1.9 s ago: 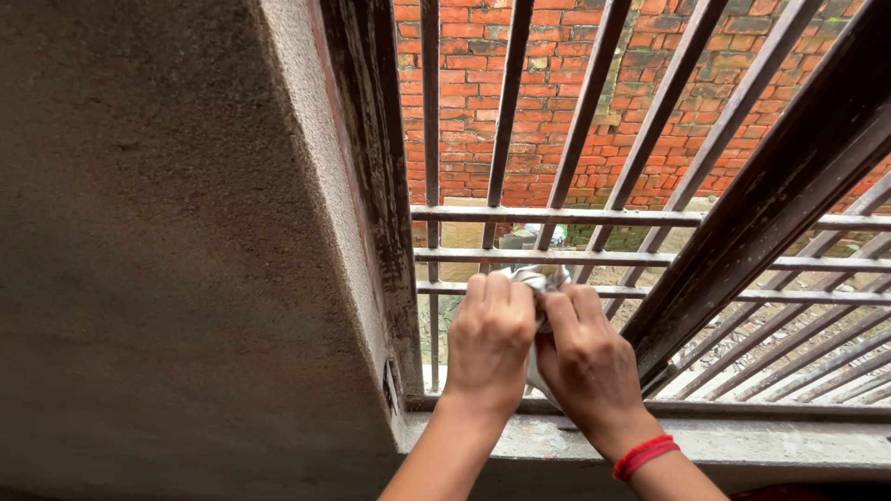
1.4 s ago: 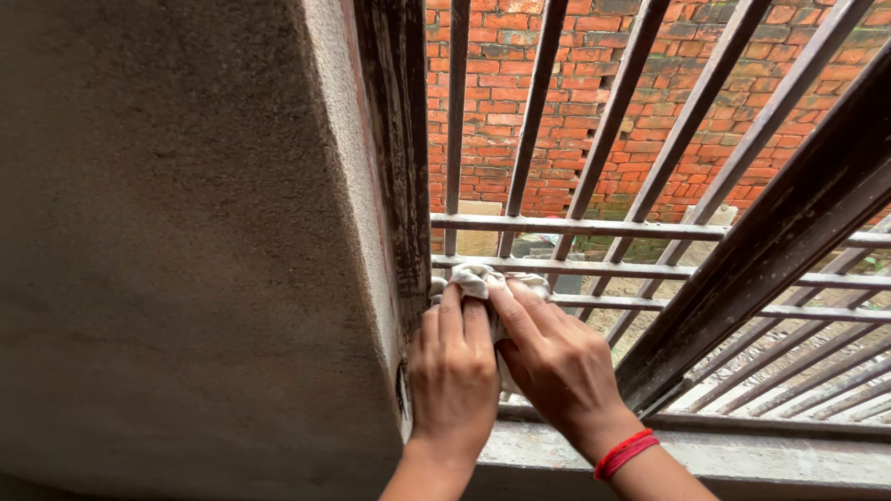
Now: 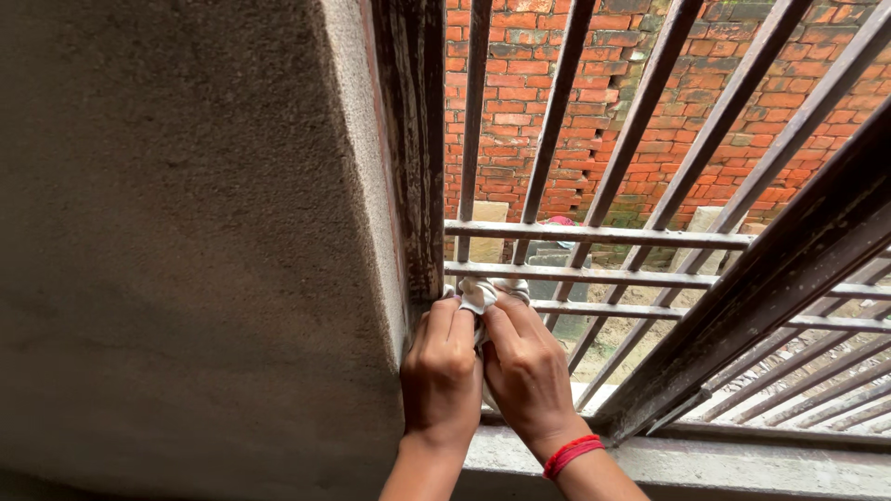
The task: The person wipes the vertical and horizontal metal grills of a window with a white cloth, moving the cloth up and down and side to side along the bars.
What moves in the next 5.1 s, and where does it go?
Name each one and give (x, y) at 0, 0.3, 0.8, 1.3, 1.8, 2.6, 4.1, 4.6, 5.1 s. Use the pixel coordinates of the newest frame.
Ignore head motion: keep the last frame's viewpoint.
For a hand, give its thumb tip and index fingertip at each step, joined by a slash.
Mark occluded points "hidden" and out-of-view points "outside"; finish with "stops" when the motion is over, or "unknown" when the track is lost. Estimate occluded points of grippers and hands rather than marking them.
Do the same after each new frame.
white cloth: (482, 296) (489, 300) (516, 356) (516, 325) (518, 323) (512, 325) (482, 269) (471, 247) (465, 249)
left hand: (469, 326)/(470, 314) (473, 337)/(475, 328) (511, 386)/(479, 333) (500, 347)/(483, 308) (509, 329)/(489, 296) (498, 340)/(491, 314) (478, 330)/(457, 288) (462, 336)/(437, 278) (446, 336)/(429, 279)
right hand: (493, 331)/(484, 300) (500, 343)/(493, 308) (526, 380)/(537, 337) (507, 337)/(524, 314) (506, 335)/(531, 301) (500, 353)/(525, 318) (477, 294)/(488, 285) (458, 248)/(460, 249) (452, 252)/(450, 267)

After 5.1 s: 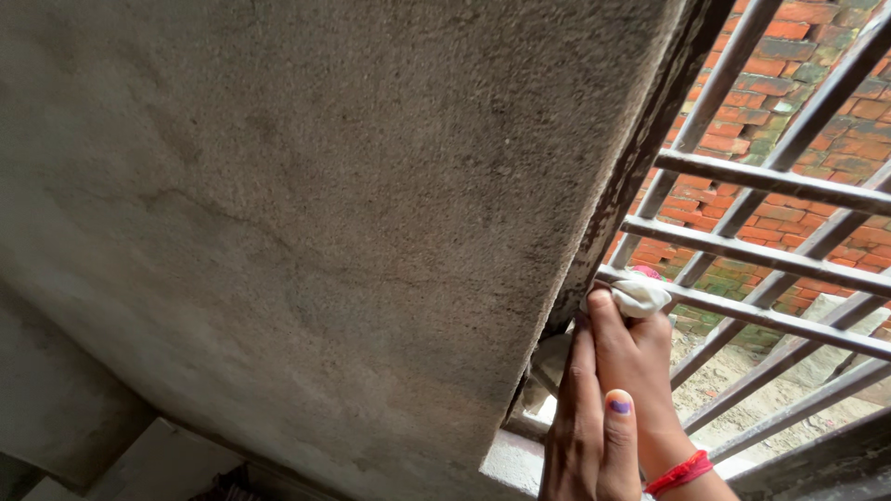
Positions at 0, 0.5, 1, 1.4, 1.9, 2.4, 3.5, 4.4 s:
white cloth: (629, 296) (629, 309) (613, 333) (600, 367) (646, 388) (751, 385) (684, 413) (666, 449)
left hand: (612, 389)/(581, 317) (618, 392)/(586, 326) (616, 400)/(589, 340) (602, 411)/(574, 359) (619, 421)/(571, 363) (708, 415)/(719, 356) (641, 460)/(646, 390) (617, 471)/(635, 433)
right hand: (599, 295)/(589, 311) (603, 306)/(599, 311) (590, 334)/(594, 331) (586, 373)/(587, 366) (639, 387)/(653, 365) (710, 391)/(753, 355) (645, 444)/(666, 400) (645, 476)/(649, 435)

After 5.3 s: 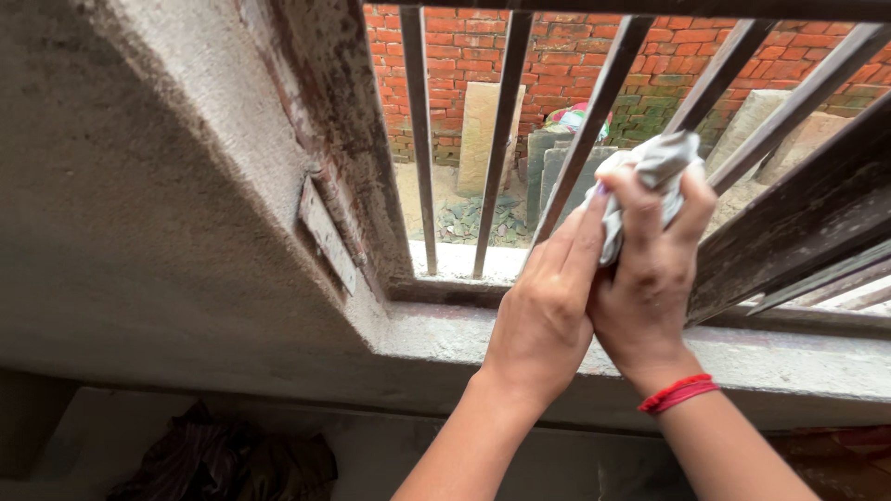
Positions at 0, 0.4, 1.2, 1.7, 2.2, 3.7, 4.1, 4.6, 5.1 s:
white cloth: (643, 188) (620, 233) (591, 267) (599, 270) outside (728, 208) (708, 252) (679, 302) (788, 286)
left hand: (581, 272)/(598, 189) (565, 295)/(582, 222) (547, 316)/(564, 275) (554, 318)/(575, 272) (779, 67)/outside (720, 66)/outside (718, 73)/outside (714, 77)/outside (843, 82)/outside
right hand: (592, 211)/(613, 174) (578, 250)/(595, 214) (564, 300)/(573, 256) (584, 310)/(593, 242) (834, 31)/outside (676, 255)/(675, 235) (663, 276)/(659, 279) (633, 315)/(650, 311) (732, 320)/(774, 281)

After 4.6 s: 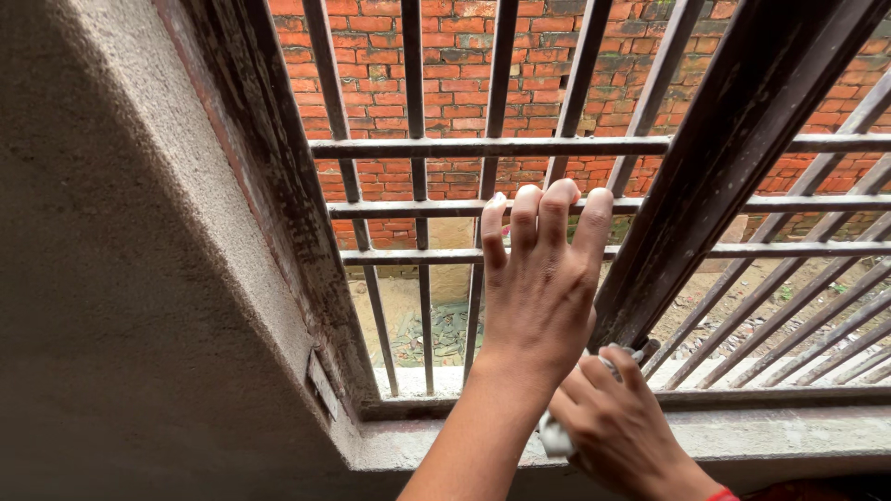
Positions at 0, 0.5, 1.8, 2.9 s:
white cloth: (585, 397) (623, 389) outside outside
left hand: (554, 263)/(599, 192) (605, 278)/(590, 203) outside outside
right hand: (555, 410)/(566, 406) (598, 414)/(611, 387) (801, 61)/outside outside

